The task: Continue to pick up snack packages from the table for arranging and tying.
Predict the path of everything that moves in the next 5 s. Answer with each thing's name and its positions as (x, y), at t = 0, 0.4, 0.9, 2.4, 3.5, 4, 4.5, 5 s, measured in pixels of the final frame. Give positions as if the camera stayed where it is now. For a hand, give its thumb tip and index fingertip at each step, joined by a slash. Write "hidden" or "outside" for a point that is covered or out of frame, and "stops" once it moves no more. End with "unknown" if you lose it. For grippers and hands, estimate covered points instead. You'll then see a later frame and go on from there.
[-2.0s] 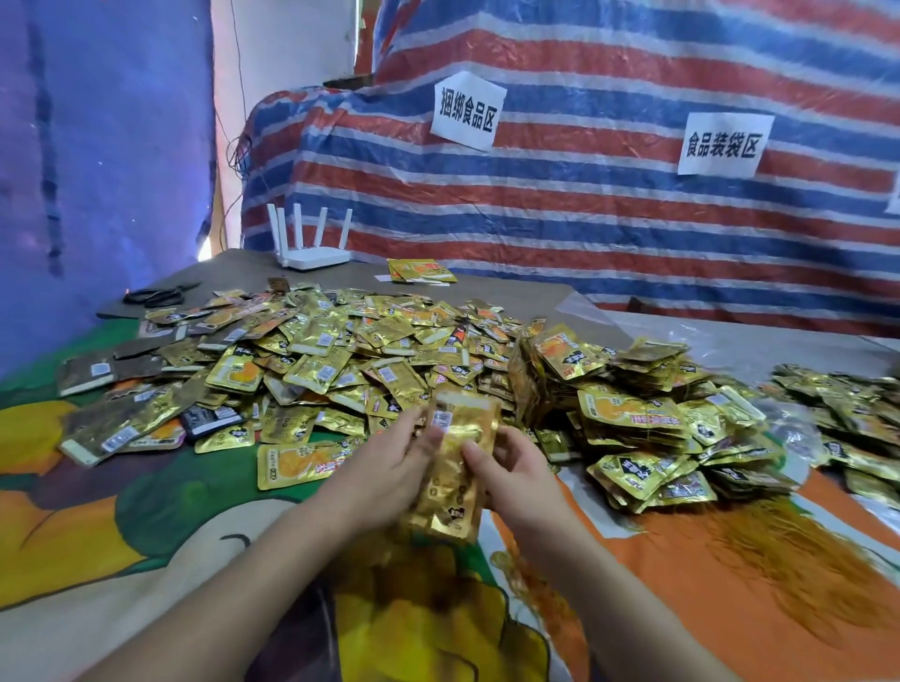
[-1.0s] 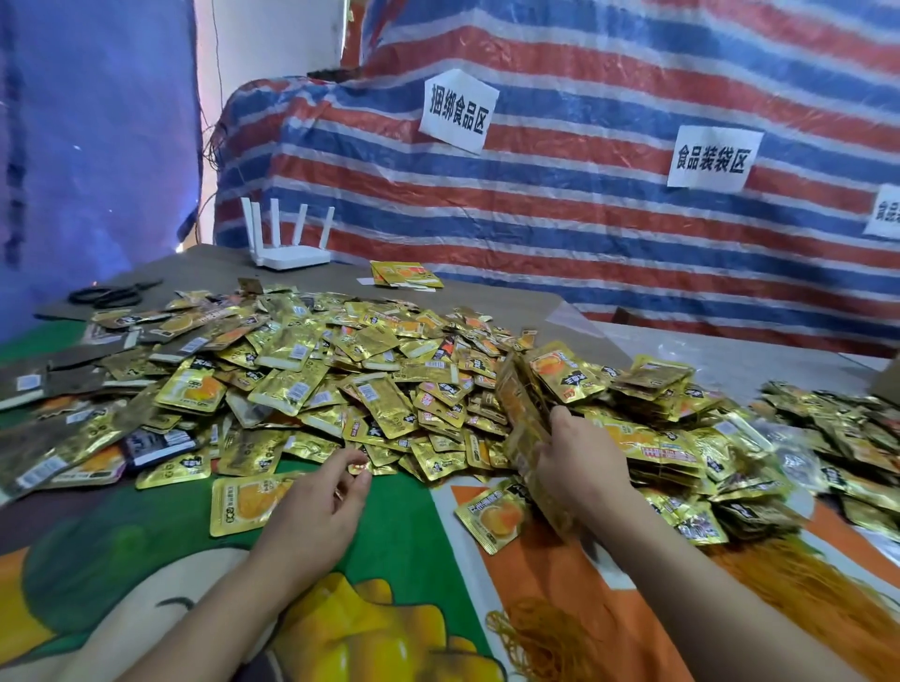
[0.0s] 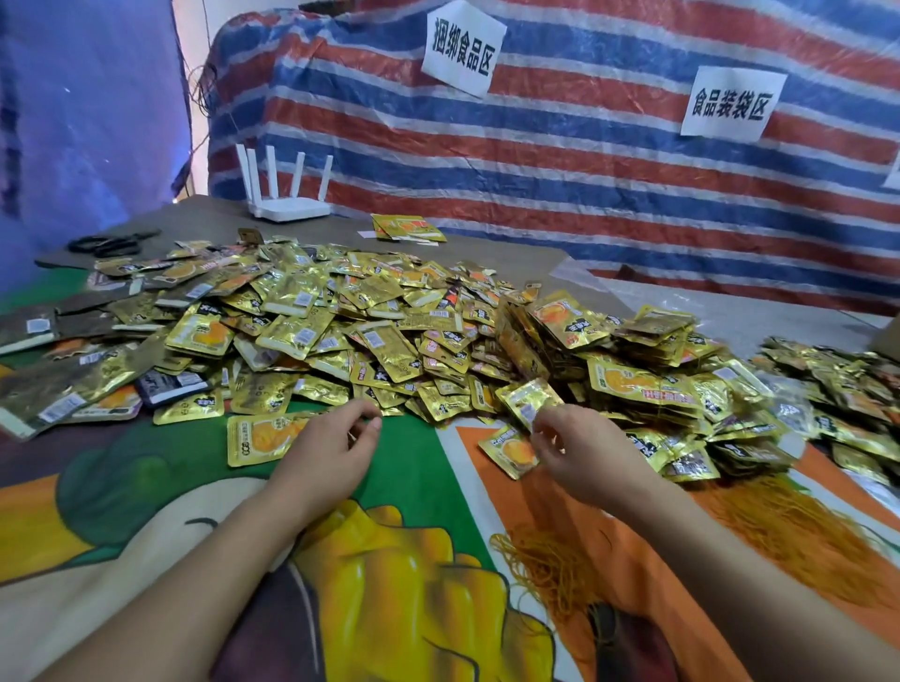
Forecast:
bundle of gold and orange snack packets: hidden hidden hidden hidden (327, 339) (300, 394) (312, 398) (339, 457)
left hand: (379, 416)/(384, 414) (370, 411)/(376, 408) (307, 443)/(309, 401) (301, 334)/(286, 326) (303, 333)/(268, 335) (259, 397)/(201, 370) (306, 396)/(296, 387) (342, 484)/(316, 420)
right hand: (533, 430)/(535, 435) (512, 435)/(497, 432) (444, 417)/(421, 381) (380, 353)/(389, 358) (360, 347)/(377, 330) (345, 364)/(365, 332) (361, 352)/(372, 358) (313, 459)/(338, 431)

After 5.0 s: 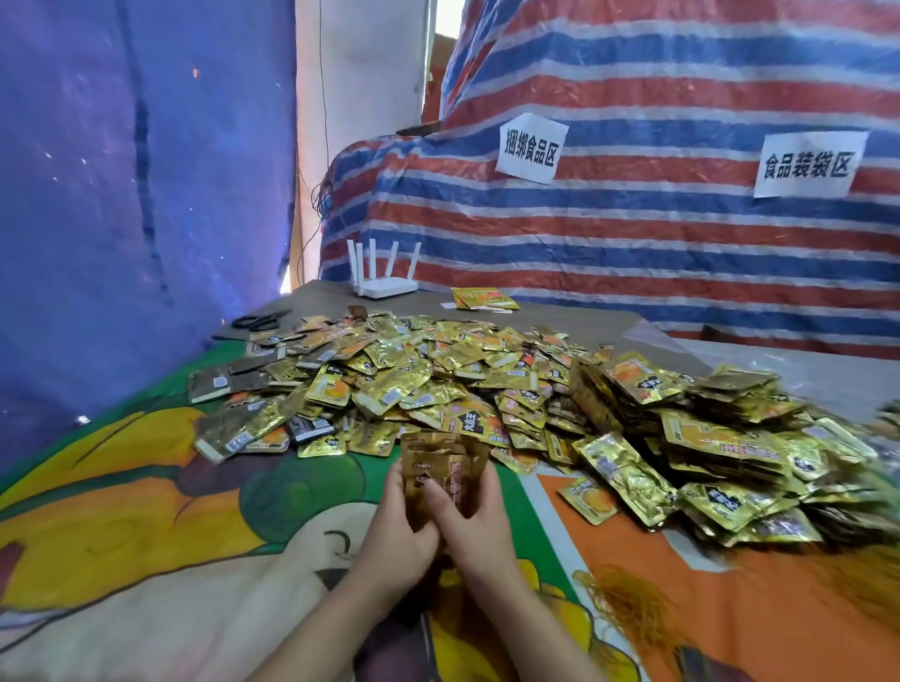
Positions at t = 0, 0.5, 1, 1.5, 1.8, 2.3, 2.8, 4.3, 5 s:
bundle of gold and orange snack packets: (442, 485) (443, 490) (438, 499) (441, 500) (442, 500) (441, 500) (442, 502) (430, 516) (448, 507)
yellow rubber band: hidden hidden hidden hidden (598, 582) (586, 539) (554, 506) (469, 522) (479, 426)
left hand: (442, 509)/(423, 454) (445, 521)/(434, 480) (450, 511)/(432, 475) (453, 509)/(435, 477) (453, 507)/(435, 475) (455, 508)/(436, 473) (455, 509)/(435, 473) (446, 503)/(453, 498) (464, 509)/(448, 477)
right hand: (422, 484)/(441, 463) (420, 503)/(438, 471) (544, 429)/(532, 461) (582, 562)/(585, 568) (591, 552)/(593, 563) (584, 525)/(583, 529) (544, 500)/(549, 481) (483, 539)/(471, 526) (476, 398)/(508, 410)

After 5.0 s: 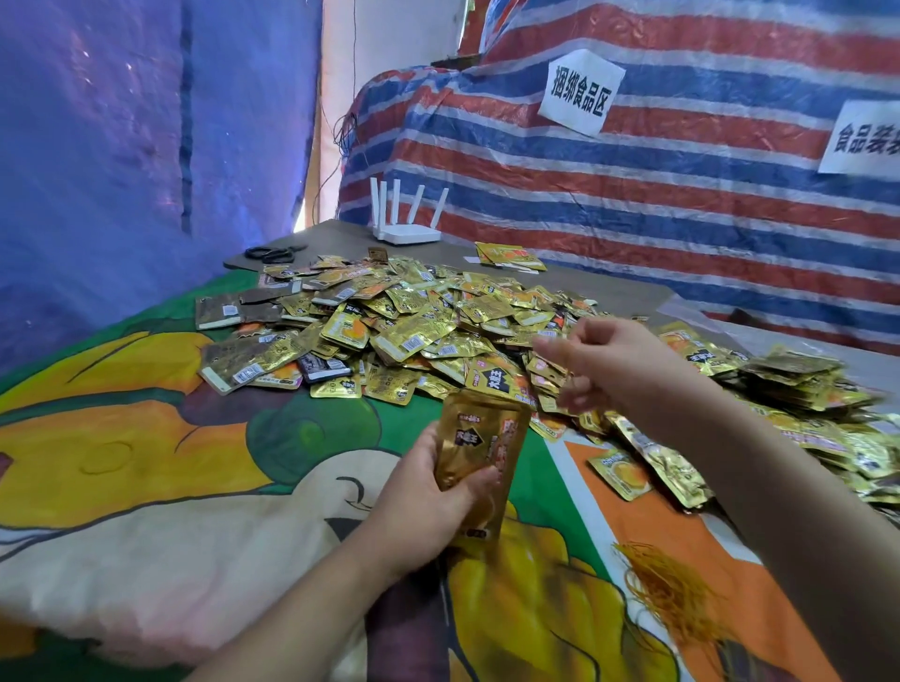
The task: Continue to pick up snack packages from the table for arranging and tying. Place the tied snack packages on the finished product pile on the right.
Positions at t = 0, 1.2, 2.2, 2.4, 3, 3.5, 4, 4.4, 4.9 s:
bundle of gold and orange snack packets: (478, 465) (446, 451) (472, 475) (480, 464) (469, 456) (596, 359) (596, 368) (600, 364) (603, 365)
yellow rubber band: (527, 380) (461, 448) (465, 476) (472, 465) hidden hidden hidden hidden hidden
left hand: (496, 469)/(480, 433) (463, 437)/(445, 412) (445, 412)/(462, 442) (433, 435)/(443, 467) (429, 424)/(445, 445) (430, 426)/(447, 444) (444, 441)/(452, 458) (448, 445)/(456, 468) (449, 444)/(456, 465)
right hand: (531, 346)/(561, 365) (469, 442)/(468, 413) (480, 422)/(455, 441) (506, 415)/(471, 431) (464, 429)/(458, 430) (593, 339)/(605, 348) (616, 355)/(622, 342) (586, 352)/(592, 362) (521, 474)/(526, 480)

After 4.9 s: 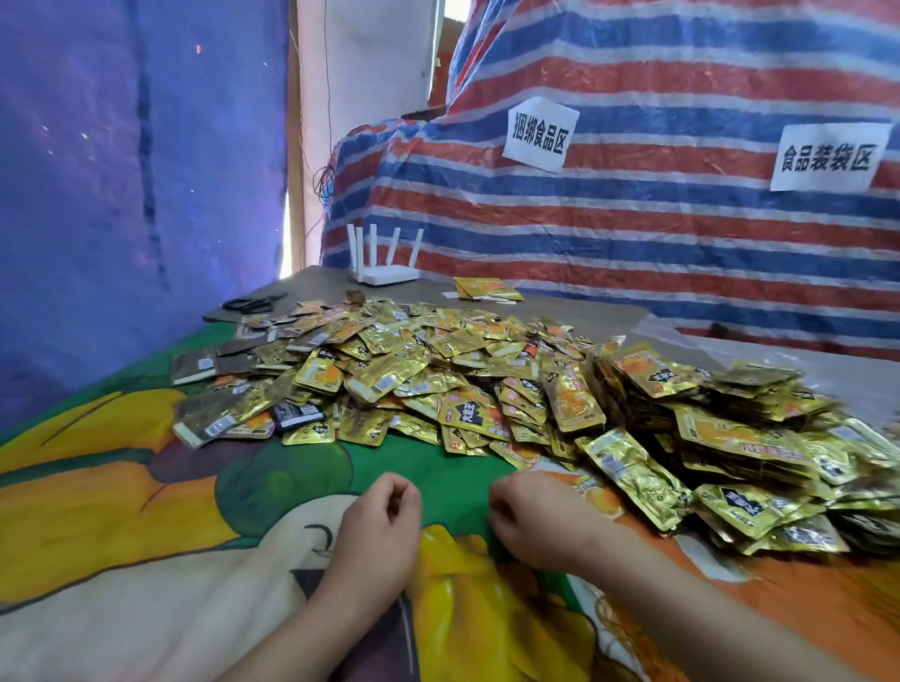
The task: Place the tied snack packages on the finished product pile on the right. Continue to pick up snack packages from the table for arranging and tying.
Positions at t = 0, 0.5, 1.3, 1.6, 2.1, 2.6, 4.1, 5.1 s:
bundle of gold barcoded snack packets: hidden hidden (415, 466) (430, 435) (437, 454) (450, 449) (366, 420) (387, 452)
left hand: (414, 483)/(422, 503) (370, 412)/(358, 414) (330, 465)/(347, 407) (389, 447)/(374, 414) (435, 445)/(409, 451) (425, 454)/(408, 459) (337, 402)/(304, 373) (367, 433)/(357, 414)
right hand: (491, 507)/(497, 513) (472, 413)/(478, 399) (442, 492)/(433, 451) (456, 415)/(479, 402) (442, 413)/(470, 414) (474, 415)/(500, 418) (408, 415)/(409, 406) (425, 459)/(422, 434)

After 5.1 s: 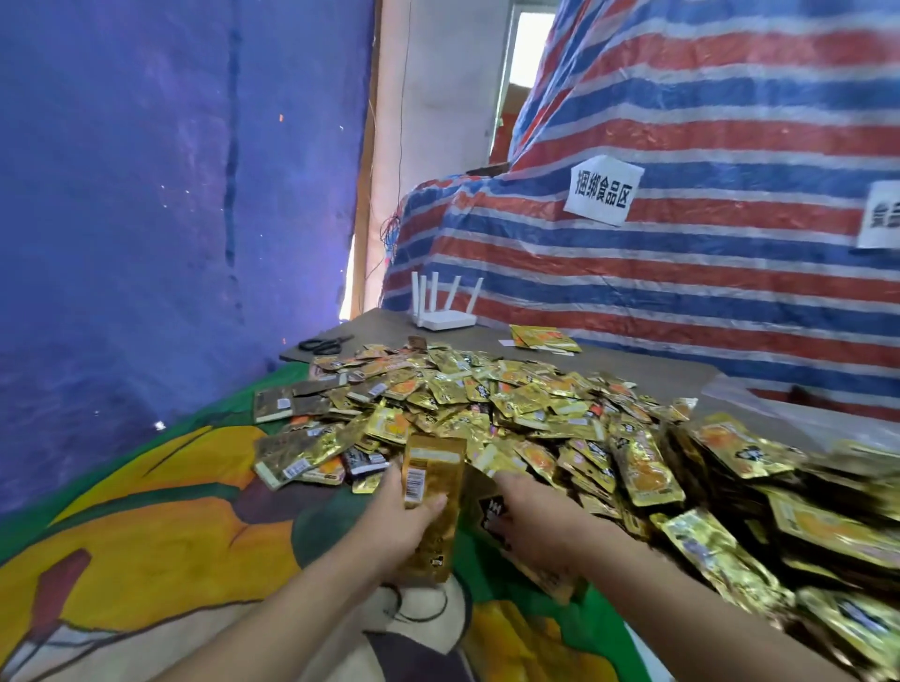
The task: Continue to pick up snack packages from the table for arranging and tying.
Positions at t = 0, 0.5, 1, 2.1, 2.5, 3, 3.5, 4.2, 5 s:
bundle of gold barcoded snack packets: (457, 513) (498, 512) (515, 541) (506, 562) (510, 562) (510, 566) (504, 564) (506, 580) (578, 578)
yellow rubber band: hidden hidden hidden hidden outside (710, 626) (600, 572) (562, 588) (567, 548)
left hand: (440, 492)/(430, 470) (497, 500)/(482, 485) (526, 598)/(498, 534) (519, 586)/(504, 546) (519, 585)/(502, 543) (522, 587)/(505, 545) (508, 571)/(519, 545) (524, 586)/(526, 562) (573, 621)/(572, 567)
right hand: (494, 524)/(491, 496) (523, 461)/(522, 446) (490, 565)/(515, 526) outside (711, 662)/(717, 679) (699, 607)/(709, 604) (592, 564)/(589, 565) (609, 568)/(617, 586) (543, 565)/(535, 505)

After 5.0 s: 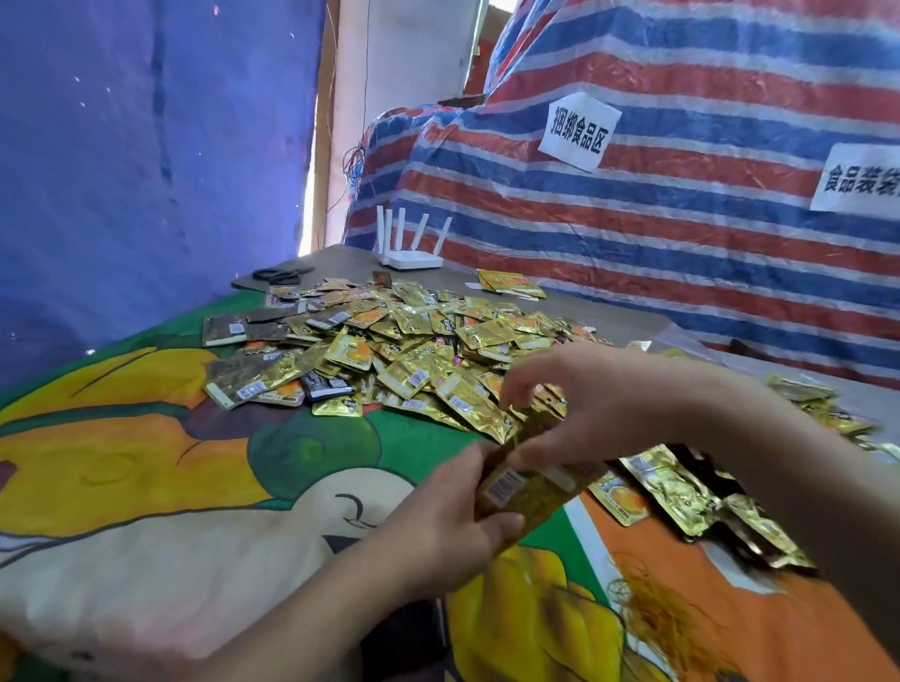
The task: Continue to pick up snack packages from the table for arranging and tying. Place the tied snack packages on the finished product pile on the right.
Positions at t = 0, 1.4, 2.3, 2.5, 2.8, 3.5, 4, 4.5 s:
bundle of gold barcoded snack packets: (534, 475) (473, 450) (491, 445) (508, 445) (737, 324) (732, 398) stops
yellow rubber band: (526, 447) (488, 456) (488, 449) (503, 448) hidden hidden hidden hidden
left hand: (527, 516)/(529, 469) (481, 452)/(472, 423) (496, 483)/(490, 436) (517, 465)/(491, 421) (480, 443)/(485, 439) (481, 452)/(482, 458) (456, 438)/(462, 450) (436, 362)/(406, 339)
right hand: (503, 460)/(497, 412) (522, 422)/(528, 403) (492, 442)/(502, 412) (511, 429)/(522, 418) (744, 305)/(760, 324) (740, 360)/(766, 372) (500, 451)/(504, 455) (458, 429)/(480, 414)

